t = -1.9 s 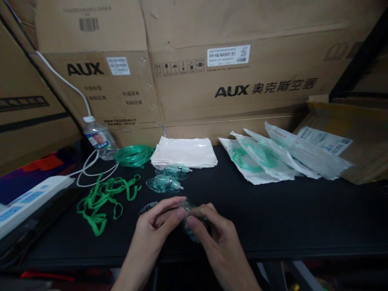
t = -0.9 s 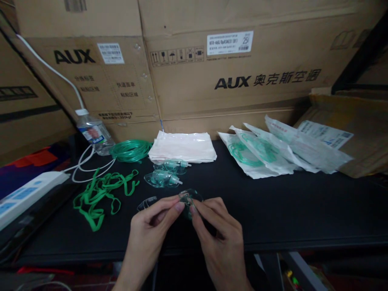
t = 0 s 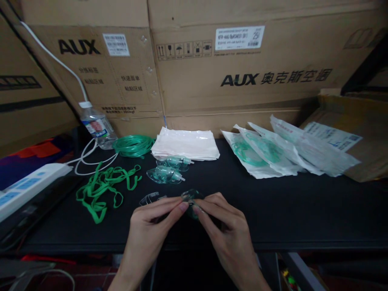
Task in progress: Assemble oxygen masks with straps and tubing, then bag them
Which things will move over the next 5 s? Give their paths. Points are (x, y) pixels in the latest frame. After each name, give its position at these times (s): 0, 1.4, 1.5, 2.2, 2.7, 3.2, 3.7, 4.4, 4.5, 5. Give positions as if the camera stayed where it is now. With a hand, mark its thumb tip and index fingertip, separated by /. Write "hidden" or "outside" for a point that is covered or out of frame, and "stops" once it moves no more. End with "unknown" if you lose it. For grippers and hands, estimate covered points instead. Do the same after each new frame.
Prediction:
clear green oxygen mask: (192, 202) (196, 206) (197, 204) (198, 198) (194, 205) (197, 211) (200, 219) (203, 220) (203, 220) (201, 227)
small metal nose clip: (190, 203) (191, 207) (191, 205) (190, 201) (191, 208) (196, 212) (194, 221) (196, 230) (196, 230) (191, 236)
left hand: (186, 205)/(189, 201) (187, 206)/(191, 201) (187, 204)/(192, 198) (186, 205)/(193, 199) (188, 208)/(195, 207) (188, 212)/(191, 195) (186, 222)/(189, 225) (182, 228)/(191, 226) (181, 229)/(191, 226) (179, 228)/(188, 236)
right hand: (196, 209)/(185, 202) (197, 211)/(192, 203) (198, 208)/(193, 202) (203, 214)/(193, 201) (197, 213)/(190, 208) (200, 212)/(193, 214) (196, 223)/(194, 223) (197, 232)/(197, 232) (198, 234)/(198, 234) (193, 236)/(195, 240)

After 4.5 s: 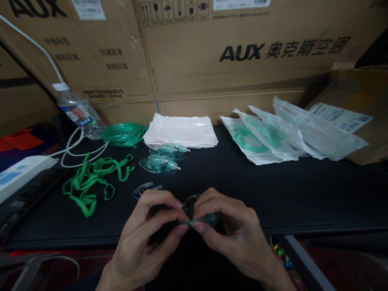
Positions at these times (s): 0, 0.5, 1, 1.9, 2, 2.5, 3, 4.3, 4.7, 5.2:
clear green oxygen mask: (199, 211) (196, 218) (199, 207) (192, 202) (192, 202) (191, 204) (189, 202) (231, 184) (243, 178) (261, 177)
green elastic strap: hidden hidden hidden hidden hidden hidden hidden outside hidden (220, 173)
small metal nose clip: (190, 222) (185, 228) (186, 207) (181, 198) (182, 200) (180, 203) (177, 200) (229, 172) (244, 169) (262, 165)
left hand: (175, 220)/(185, 218) (173, 219)/(182, 228) (181, 207)/(187, 218) (173, 201)/(175, 192) (181, 211)/(178, 192) (184, 210)/(182, 197) (181, 205)/(188, 198) outside unknown
right hand: (193, 226)/(193, 227) (187, 229)/(189, 234) (189, 218)/(189, 201) (194, 214)/(190, 193) (194, 214)/(189, 193) (190, 217)/(188, 194) (190, 218)/(187, 196) (235, 187)/(227, 172) (252, 181)/(239, 169) (270, 173)/(252, 170)

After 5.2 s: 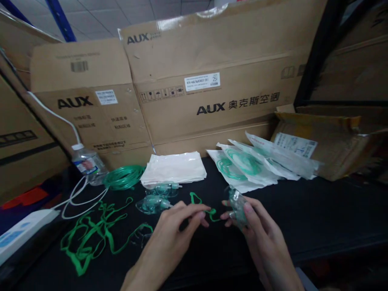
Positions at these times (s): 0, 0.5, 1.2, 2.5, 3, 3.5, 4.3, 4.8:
clear green oxygen mask: (237, 207) (218, 211) (207, 202) (208, 212) (207, 214) (202, 217) (195, 220) (197, 225)
green elastic strap: (203, 208) (195, 206) (190, 209) (189, 205) (188, 206) (190, 216) (188, 214) (192, 216)
small metal nose clip: (236, 196) (216, 197) (204, 190) (205, 200) (206, 203) (201, 205) stops
left hand: (202, 213)/(211, 208) (193, 216)/(197, 213) (196, 223)/(200, 214) (192, 218)/(200, 223) (193, 221)/(199, 222) (201, 232)/(205, 217) (200, 233)/(203, 221) (192, 229)/(197, 221)
right hand: (240, 203)/(231, 200) (220, 204)/(216, 208) (205, 191)/(208, 198) (206, 208)/(209, 208) (202, 217)/(209, 216) (204, 218)/(206, 212) (205, 224)/(203, 226) (212, 215)/(211, 221)

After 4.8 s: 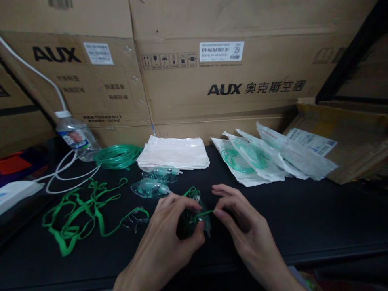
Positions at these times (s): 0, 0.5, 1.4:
clear green oxygen mask: (199, 217) (205, 206) (230, 203)
green elastic strap: (194, 206) (194, 205) (198, 216)
left hand: (193, 220)/(200, 212) (197, 221)/(207, 207) (179, 235)/(185, 221)
right hand: (217, 208)/(216, 214) (222, 204)/(221, 207) (230, 216)/(225, 201)

